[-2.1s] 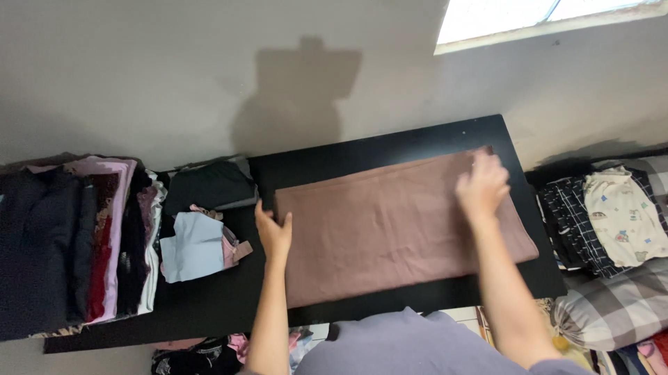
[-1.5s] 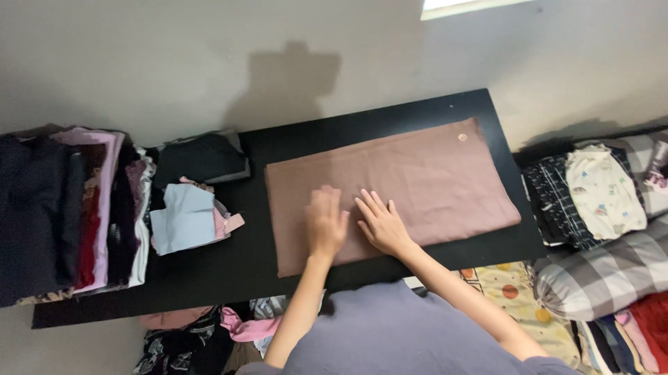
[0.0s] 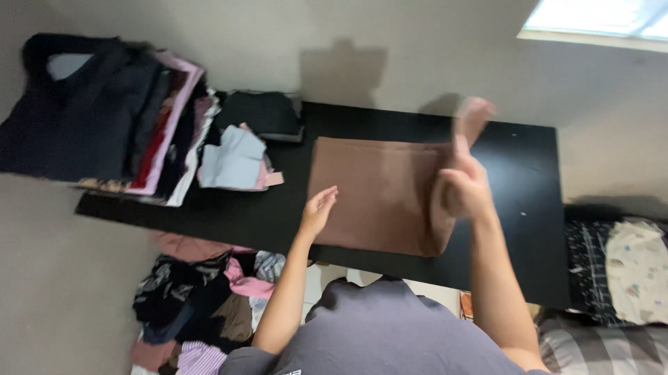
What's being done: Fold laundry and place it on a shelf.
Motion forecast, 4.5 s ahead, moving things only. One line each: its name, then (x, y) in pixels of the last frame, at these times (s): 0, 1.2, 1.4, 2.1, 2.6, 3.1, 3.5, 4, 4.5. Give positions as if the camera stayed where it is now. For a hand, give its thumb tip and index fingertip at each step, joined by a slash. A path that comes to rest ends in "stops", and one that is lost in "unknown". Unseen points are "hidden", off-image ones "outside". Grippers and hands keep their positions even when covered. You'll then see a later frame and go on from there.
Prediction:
brown cloth: (402, 196) (368, 194) (367, 198) (359, 199) (351, 191) (351, 191) (352, 191) (355, 189) (360, 188)
left hand: (333, 194)/(336, 187) (330, 174)/(321, 171) (327, 168)/(320, 162) (319, 207)/(301, 192) (311, 220)/(300, 188) (374, 204)/(376, 186) (391, 182)/(393, 159) (407, 146)/(402, 139) (405, 135)/(399, 123)
right hand: (444, 172)/(446, 148) (338, 223)/(335, 212) (372, 202)/(370, 191) (388, 215)/(402, 187) (401, 243)/(401, 214) (402, 240)/(400, 234) (401, 239)/(402, 242) (406, 233)/(403, 231) (423, 232)/(421, 225)

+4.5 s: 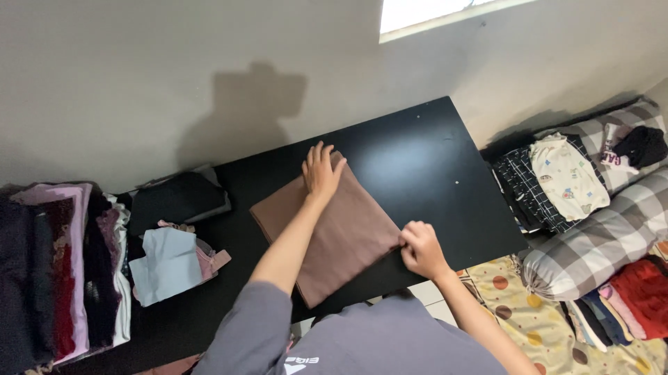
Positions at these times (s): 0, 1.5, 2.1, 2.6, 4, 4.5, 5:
brown cloth: (327, 229) (355, 246) outside outside outside outside outside
left hand: (345, 163)/(334, 153) (309, 252)/(294, 258) outside outside outside outside unknown
right hand: (407, 247)/(403, 242) (367, 210)/(360, 194) (347, 354)/(299, 309) outside outside outside outside

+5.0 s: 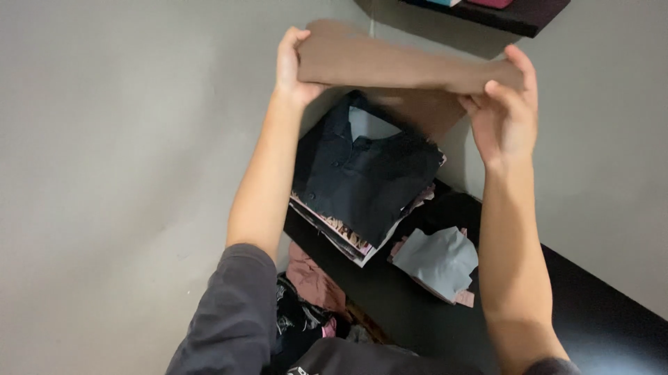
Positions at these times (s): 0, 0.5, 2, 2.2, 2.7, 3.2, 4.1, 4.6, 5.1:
brown cloth: (402, 71) (374, 138) (378, 144) (381, 143) (375, 139) (367, 165) stops
purple striped shirt with pink collar: outside outside outside outside outside outside outside outside (188, 365)
left hand: (302, 32)/(324, 31) (305, 145)/(298, 133) (403, 228)/(410, 197) (403, 224)/(411, 198) (365, 174)/(364, 151) (332, 202)/(329, 177) outside outside outside
right hand: (486, 90)/(506, 51) (394, 190)/(387, 182) (447, 140)/(450, 128) (455, 140)/(462, 121) (386, 142)/(393, 117) (368, 182)/(377, 155) (279, 339)/(273, 324) outside/(257, 365) (231, 364)/(236, 357)

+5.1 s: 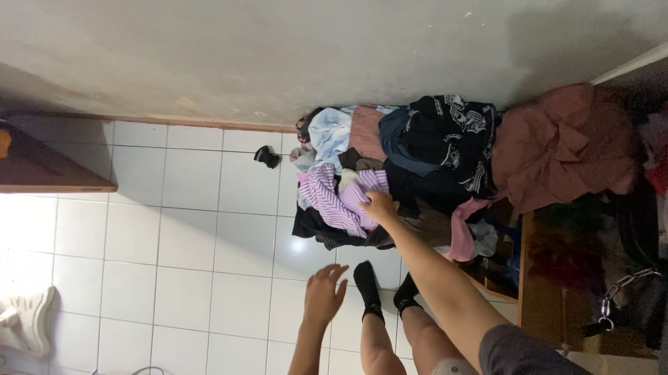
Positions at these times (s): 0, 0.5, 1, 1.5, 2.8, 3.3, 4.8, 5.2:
purple striped shirt with pink collar: (342, 198) (384, 120) (569, 63) (500, 173) outside outside outside outside
left hand: (345, 280)/(347, 265) (376, 253)/(347, 221) (438, 168)/(430, 157) (371, 235)/(363, 221) outside outside outside outside
right hand: (360, 202)/(366, 197) (503, 137)/(449, 92) unknown

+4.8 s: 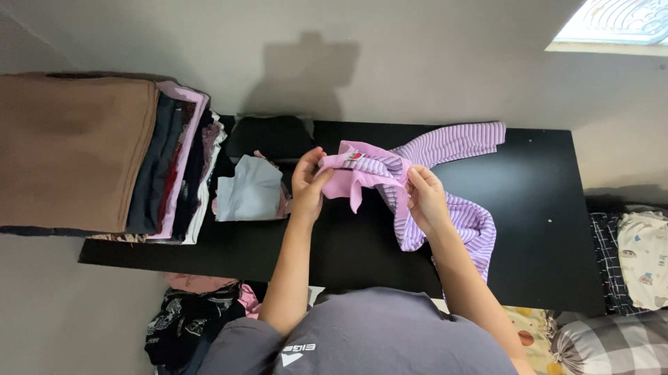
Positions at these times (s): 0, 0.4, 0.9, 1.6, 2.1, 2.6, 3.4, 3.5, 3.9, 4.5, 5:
purple striped shirt with pink collar: (428, 198) (419, 211) (410, 211) (414, 211) (408, 208) (429, 195) (445, 210) (440, 205) (436, 193) (428, 196) (440, 135)
left hand: (331, 170)/(323, 150) (317, 175)/(302, 151) (313, 190)/(305, 168) (315, 172)/(317, 169) (318, 177)/(318, 186) (346, 177)/(341, 156) (385, 162)/(364, 155) (377, 150)/(363, 149) (342, 128)/(333, 128) (322, 113)/(325, 119) (225, 58)/(229, 68)
right hand: (412, 170)/(406, 173) (404, 188)/(401, 190) (363, 177)/(359, 168) (412, 150)/(412, 149) (462, 190)/(466, 172) (524, 203)/(518, 198) (523, 186)/(551, 166) (499, 192)/(528, 172) (499, 184)/(522, 167) (538, 162)/(552, 154) outside

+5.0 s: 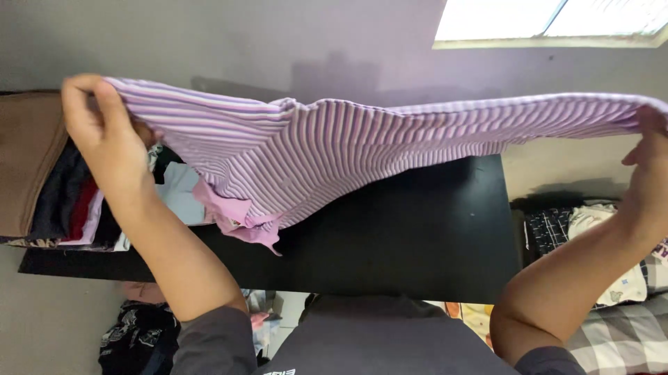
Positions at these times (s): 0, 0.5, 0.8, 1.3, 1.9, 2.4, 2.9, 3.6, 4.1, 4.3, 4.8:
purple striped shirt with pink collar: (350, 146) (399, 110) (361, 170) (370, 197) (373, 189) (371, 188) (361, 180) (363, 198) (353, 196) (349, 194) (342, 194)
left hand: (110, 83)/(121, 92) (156, 12)/(171, 10) (148, 202)/(154, 204) (284, 244)/(271, 251) (286, 245)/(263, 229) (277, 203)/(276, 193) (293, 196)/(281, 181) (247, 243)/(239, 237) (234, 236)/(233, 233) (230, 238)/(228, 236) (219, 240)/(220, 246)
right hand: (635, 131)/(627, 132) outside/(665, 76) (641, 190)/(627, 185) (497, 226)/(491, 227) (516, 236)/(507, 241) (515, 216)/(506, 218) (454, 180)/(462, 155) (234, 220)/(241, 213) (237, 204)/(239, 191) (211, 188)/(208, 172) (226, 196)/(226, 188)

